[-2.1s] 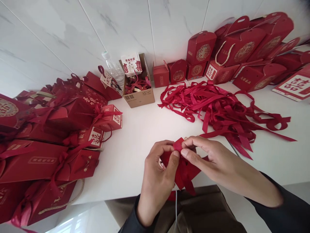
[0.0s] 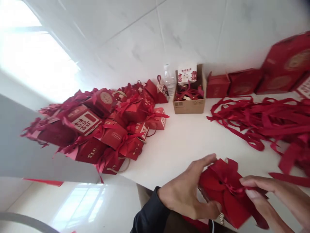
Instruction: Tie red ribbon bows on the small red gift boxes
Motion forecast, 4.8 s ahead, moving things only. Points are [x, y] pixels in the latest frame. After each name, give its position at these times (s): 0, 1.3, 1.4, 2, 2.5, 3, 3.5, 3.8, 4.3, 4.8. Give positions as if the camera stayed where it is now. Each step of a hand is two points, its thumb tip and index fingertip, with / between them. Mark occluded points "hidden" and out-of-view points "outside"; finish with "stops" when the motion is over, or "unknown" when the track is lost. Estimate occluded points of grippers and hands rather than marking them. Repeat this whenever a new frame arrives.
red hexagonal gift box with bow: [228, 192] [151, 132] stops
red gift box with cord handle and white label: [305, 88] [305, 88] [305, 88] hidden hidden [279, 146] [236, 160] [243, 160] [246, 158] [268, 156]
red satin ribbon: hidden hidden hidden hidden hidden hidden [295, 171] outside [281, 187] [282, 182]
left hand: [222, 214]/[216, 154] [170, 146]/[169, 137] [176, 145]/[175, 137] [201, 133]/[199, 133] [204, 134]/[203, 134] [195, 131]/[195, 128] [207, 147]/[202, 136] [218, 154]/[212, 133] [218, 161]/[228, 159] [239, 164]/[249, 166]

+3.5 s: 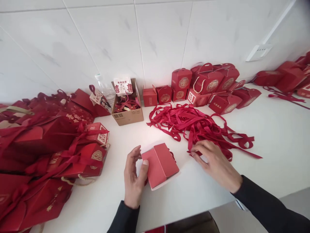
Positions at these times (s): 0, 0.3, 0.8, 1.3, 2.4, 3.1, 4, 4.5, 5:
red gift box with cord handle and white label: [160, 165] [159, 166] [156, 166] [161, 163] [154, 173] [154, 172] [155, 170] [158, 171] [158, 172]
red satin ribbon: [194, 152] [200, 157] [187, 172] [186, 168] [150, 163] [148, 162] [158, 163] [158, 165] [159, 166]
left hand: [144, 158]/[141, 148] [152, 163]/[144, 145] [152, 170]/[159, 164] [163, 167]/[169, 165] [140, 163]/[136, 158] [127, 164]/[127, 169] [135, 167]/[142, 164] [128, 161]/[130, 167] [137, 176]/[144, 177]
right hand: [192, 152]/[191, 155] [198, 157]/[197, 158] [179, 169]/[178, 171] [176, 166]/[174, 167] [150, 158]/[152, 166] [152, 163]/[151, 158] [176, 164]/[176, 166] [181, 161]/[177, 164] [180, 164]/[171, 154]

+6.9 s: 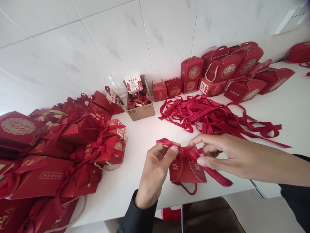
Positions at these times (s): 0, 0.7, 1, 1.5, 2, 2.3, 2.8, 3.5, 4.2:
red satin ribbon: [186, 152] [181, 148] [183, 148] [187, 149] [190, 155] [188, 155] [188, 158] [188, 158] [188, 155]
left hand: [178, 146]/[180, 149] [176, 141]/[180, 145] [180, 150]/[184, 149] [183, 150]/[188, 150] [159, 156]/[166, 154] [152, 147]/[147, 130] [182, 164]/[177, 139] [180, 165]/[182, 149] [181, 165]/[183, 153]
right hand: [194, 155]/[192, 153] [186, 148]/[185, 152] [187, 145]/[178, 147] [193, 139]/[194, 144] [213, 148]/[211, 148] [205, 151]/[199, 143] [194, 160]/[192, 160] [193, 161]/[192, 157] [200, 157]/[193, 150]

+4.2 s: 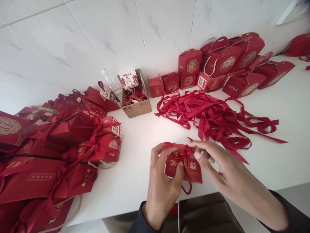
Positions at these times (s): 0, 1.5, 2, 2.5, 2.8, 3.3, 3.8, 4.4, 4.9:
red satin ribbon: [184, 153] [184, 158] [179, 128] [181, 160] [182, 159] [179, 157] [176, 150] [168, 142] [164, 143]
left hand: [176, 163]/[179, 151] [167, 165]/[155, 152] [167, 107]/[155, 96] [155, 153]/[152, 175] [162, 158]/[168, 158] [152, 153]/[151, 157] [161, 137]/[159, 137] [157, 120]/[155, 114] [160, 121]/[164, 123]
right hand: [196, 155]/[189, 148] [210, 149]/[208, 145] [184, 127]/[176, 101] [196, 150]/[192, 146] [189, 154]/[188, 157] [192, 159]/[188, 160] [183, 143]/[177, 132] [173, 127]/[168, 125] [169, 137]/[169, 135]

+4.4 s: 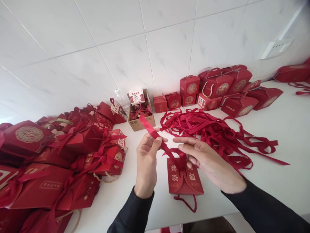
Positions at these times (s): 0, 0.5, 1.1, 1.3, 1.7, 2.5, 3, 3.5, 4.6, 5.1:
red satin ribbon: [172, 156] [168, 157] [175, 153] [177, 150] [179, 151] [184, 166] [184, 168] [185, 171] stops
left hand: [163, 136]/[160, 130] [165, 137]/[168, 138] [163, 131]/[169, 130] [171, 131]/[179, 133] [171, 130]/[176, 138] [172, 183]/[174, 182] [172, 187]/[174, 193] [157, 177]/[159, 178] [172, 178]/[168, 179] [153, 173]/[144, 169]
right hand: [176, 143]/[171, 140] [173, 151]/[172, 150] [179, 134]/[178, 139] [178, 130]/[177, 134] [181, 131]/[180, 135] [196, 173]/[196, 151] [195, 174]/[192, 177] [203, 163]/[204, 154] [196, 168]/[199, 170] [199, 169]/[199, 165]

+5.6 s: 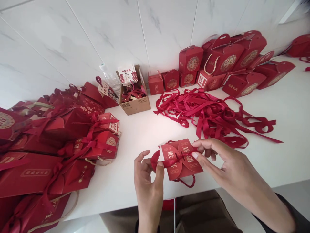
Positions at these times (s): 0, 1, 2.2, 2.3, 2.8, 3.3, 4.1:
red satin ribbon: [178, 157] [179, 156] [183, 154] [184, 154] [185, 156] [185, 154] [182, 152]
left hand: [160, 159]/[150, 153] [151, 149]/[149, 147] [167, 159]/[170, 159] [167, 160]/[170, 159] [168, 158]/[168, 156] [167, 157]/[167, 153] [174, 153]/[173, 141]
right hand: [195, 151]/[193, 147] [196, 153]/[197, 156] [206, 153]/[203, 153] [205, 153]/[203, 151] [198, 153]/[208, 166] [201, 140]/[207, 148] [190, 151]/[181, 144]

